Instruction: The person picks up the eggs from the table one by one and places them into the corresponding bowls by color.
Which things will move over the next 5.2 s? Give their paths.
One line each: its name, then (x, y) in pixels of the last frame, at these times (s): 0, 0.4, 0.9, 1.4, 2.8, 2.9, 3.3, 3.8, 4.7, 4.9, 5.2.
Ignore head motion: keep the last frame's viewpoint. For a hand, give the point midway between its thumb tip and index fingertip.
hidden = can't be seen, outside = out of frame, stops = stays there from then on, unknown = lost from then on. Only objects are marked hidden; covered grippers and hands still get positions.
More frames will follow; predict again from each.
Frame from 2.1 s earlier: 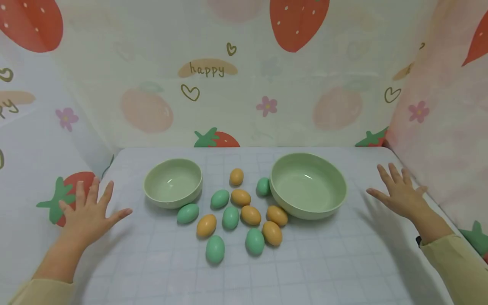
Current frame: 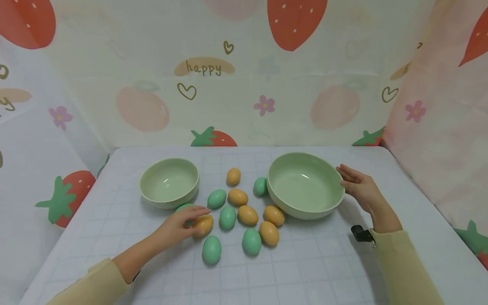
yellow egg: (203, 225) (205, 225) (210, 219) (219, 208) (257, 188) (258, 186) (265, 183) (274, 181) (287, 176) (289, 177) (294, 175)
left hand: (207, 217) (209, 221) (213, 214) (221, 206) (256, 184) (257, 182) (264, 179) (272, 177) (284, 172) (286, 172) (290, 171)

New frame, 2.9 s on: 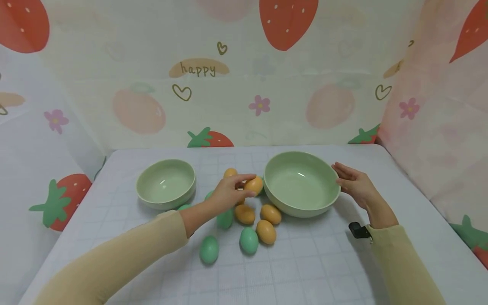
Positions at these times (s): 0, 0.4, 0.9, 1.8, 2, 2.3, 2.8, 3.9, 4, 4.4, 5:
yellow egg: (254, 186) (261, 182) (269, 180) (282, 175) (284, 175) (289, 174) (298, 174) (305, 191) stops
left hand: (253, 181) (260, 179) (268, 176) (280, 171) (282, 171) (286, 170) (295, 169) (302, 185) (302, 185) (301, 186) (296, 180)

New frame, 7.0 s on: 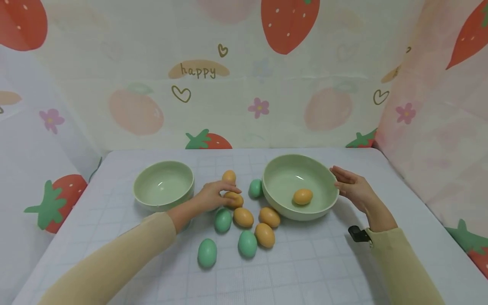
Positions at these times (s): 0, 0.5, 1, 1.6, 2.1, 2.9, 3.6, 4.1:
yellow egg: (234, 200) (234, 200) (235, 200) (236, 194) (238, 190) (251, 184) (267, 184) (275, 183)
left hand: (235, 194) (235, 200) (236, 197) (237, 192) (238, 189) (250, 183) (264, 184) (272, 182)

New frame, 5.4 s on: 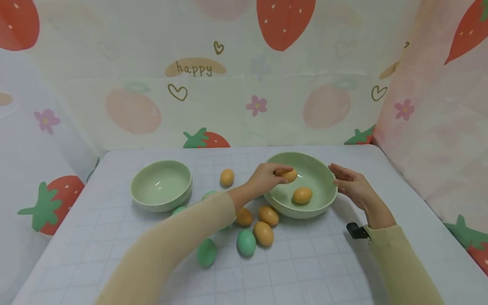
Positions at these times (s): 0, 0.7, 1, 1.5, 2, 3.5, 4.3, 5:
left hand: (285, 174) (289, 171) (289, 168) (288, 173) (285, 174) (258, 164) (243, 192) (240, 213)

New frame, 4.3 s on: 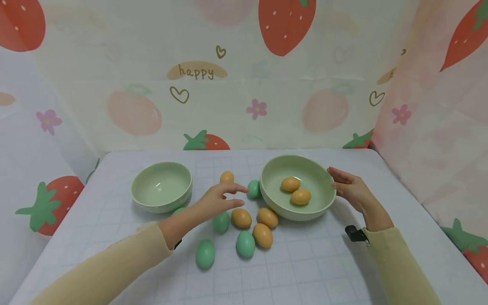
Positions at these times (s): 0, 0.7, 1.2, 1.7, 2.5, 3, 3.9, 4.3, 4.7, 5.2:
yellow egg: (241, 219) (241, 219) (241, 219) (244, 218) (244, 212) (247, 208) (259, 195) (269, 192) (278, 191) (286, 194)
left hand: (243, 194) (240, 215) (241, 218) (243, 216) (244, 209) (247, 206) (259, 191) (268, 189) (275, 188) (283, 190)

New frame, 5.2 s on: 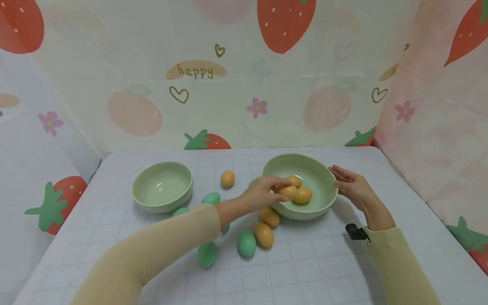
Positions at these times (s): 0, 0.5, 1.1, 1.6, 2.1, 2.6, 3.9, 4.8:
yellow egg: (287, 193) (295, 198) (300, 206) (302, 206) (287, 200) stops
left hand: (284, 189) (294, 194) (297, 201) (296, 200) (277, 179) (240, 170) (228, 175) (230, 176)

